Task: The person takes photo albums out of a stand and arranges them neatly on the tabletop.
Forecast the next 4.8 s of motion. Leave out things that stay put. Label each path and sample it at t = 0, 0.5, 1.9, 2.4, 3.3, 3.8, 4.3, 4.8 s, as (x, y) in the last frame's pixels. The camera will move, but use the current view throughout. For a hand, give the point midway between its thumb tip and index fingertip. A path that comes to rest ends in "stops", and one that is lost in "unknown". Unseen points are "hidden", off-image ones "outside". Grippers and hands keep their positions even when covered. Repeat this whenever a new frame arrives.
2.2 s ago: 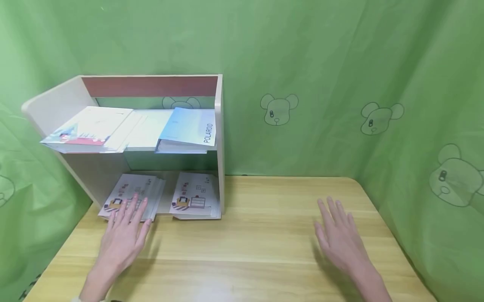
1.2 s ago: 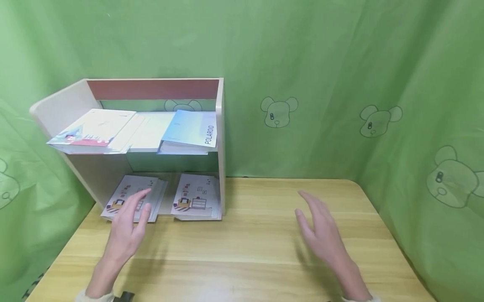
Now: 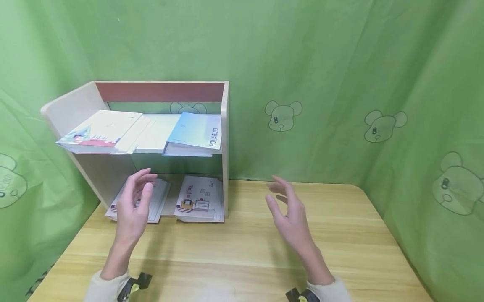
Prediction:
left hand: (164, 176) (162, 167) (175, 144) (180, 139) (185, 135) (184, 138) (179, 148) (181, 157)
right hand: (281, 186) (270, 176) (235, 153) (229, 147) (227, 149) (226, 152) (225, 157) (225, 161)

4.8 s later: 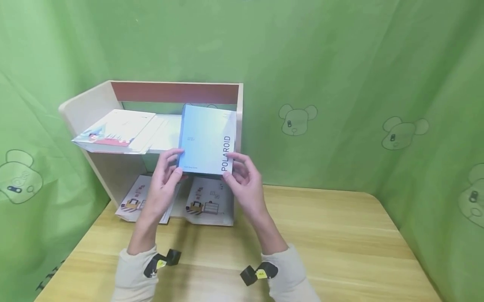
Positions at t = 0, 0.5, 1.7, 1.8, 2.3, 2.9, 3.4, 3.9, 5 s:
blue Polaroid photo album: (207, 140) (206, 148) (204, 161) (205, 163) (214, 166) (227, 171) (240, 173) (253, 175) (282, 176)
left hand: (194, 159) (195, 167) (190, 183) (191, 184) (199, 186) (213, 190) (224, 192) (237, 193) (267, 193)
right hand: (238, 164) (238, 170) (240, 177) (241, 178) (251, 182) (264, 187) (276, 190) (288, 192) (319, 193)

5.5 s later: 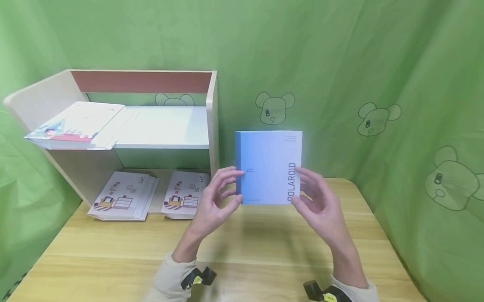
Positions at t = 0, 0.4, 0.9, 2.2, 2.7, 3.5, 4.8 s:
blue Polaroid photo album: (268, 167) (277, 166) (285, 167) (306, 168) (313, 168) (316, 174) (317, 182)
left hand: (254, 185) (261, 183) (270, 184) (293, 182) (300, 181) (307, 185) (312, 191)
right hand: (306, 183) (313, 183) (321, 184) (342, 184) (347, 184) (350, 187) (349, 191)

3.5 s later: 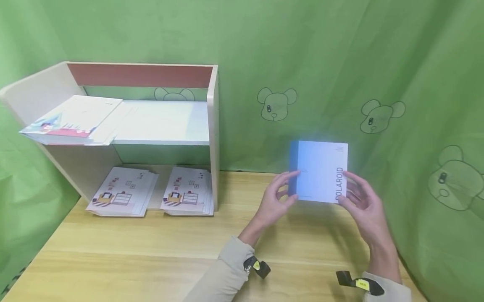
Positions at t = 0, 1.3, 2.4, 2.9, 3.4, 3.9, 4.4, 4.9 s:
blue Polaroid photo album: (318, 172) (318, 180) (314, 187) (311, 190) (311, 192) stops
left hand: (309, 184) (313, 190) (310, 195) (309, 197) (309, 197) (310, 198) stops
right hand: (352, 186) (351, 190) (345, 195) (342, 198) (342, 200) stops

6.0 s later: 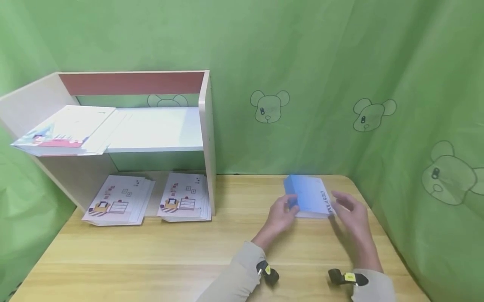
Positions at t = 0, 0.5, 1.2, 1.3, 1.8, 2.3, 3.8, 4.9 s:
left hand: (309, 200) (310, 197) (306, 191) (305, 190) (296, 188) (282, 188) (236, 180) (195, 175)
right hand: (343, 196) (346, 188) (349, 182) (349, 181) (348, 180) (343, 179) (306, 175) (269, 174)

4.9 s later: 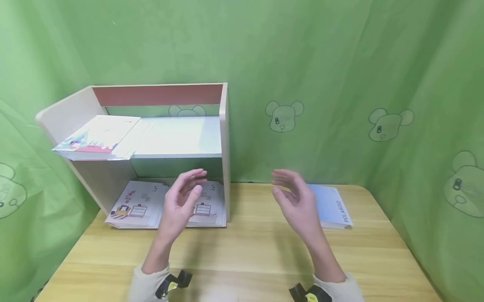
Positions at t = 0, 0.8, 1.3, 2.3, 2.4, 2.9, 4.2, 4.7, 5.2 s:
left hand: (213, 179) (182, 178) (155, 177) (121, 173) (116, 172) (93, 167) (84, 152) (85, 149) (87, 146)
right hand: (285, 181) (255, 181) (240, 180) (204, 176) (200, 175) (184, 174) (149, 160) (139, 155) (138, 152)

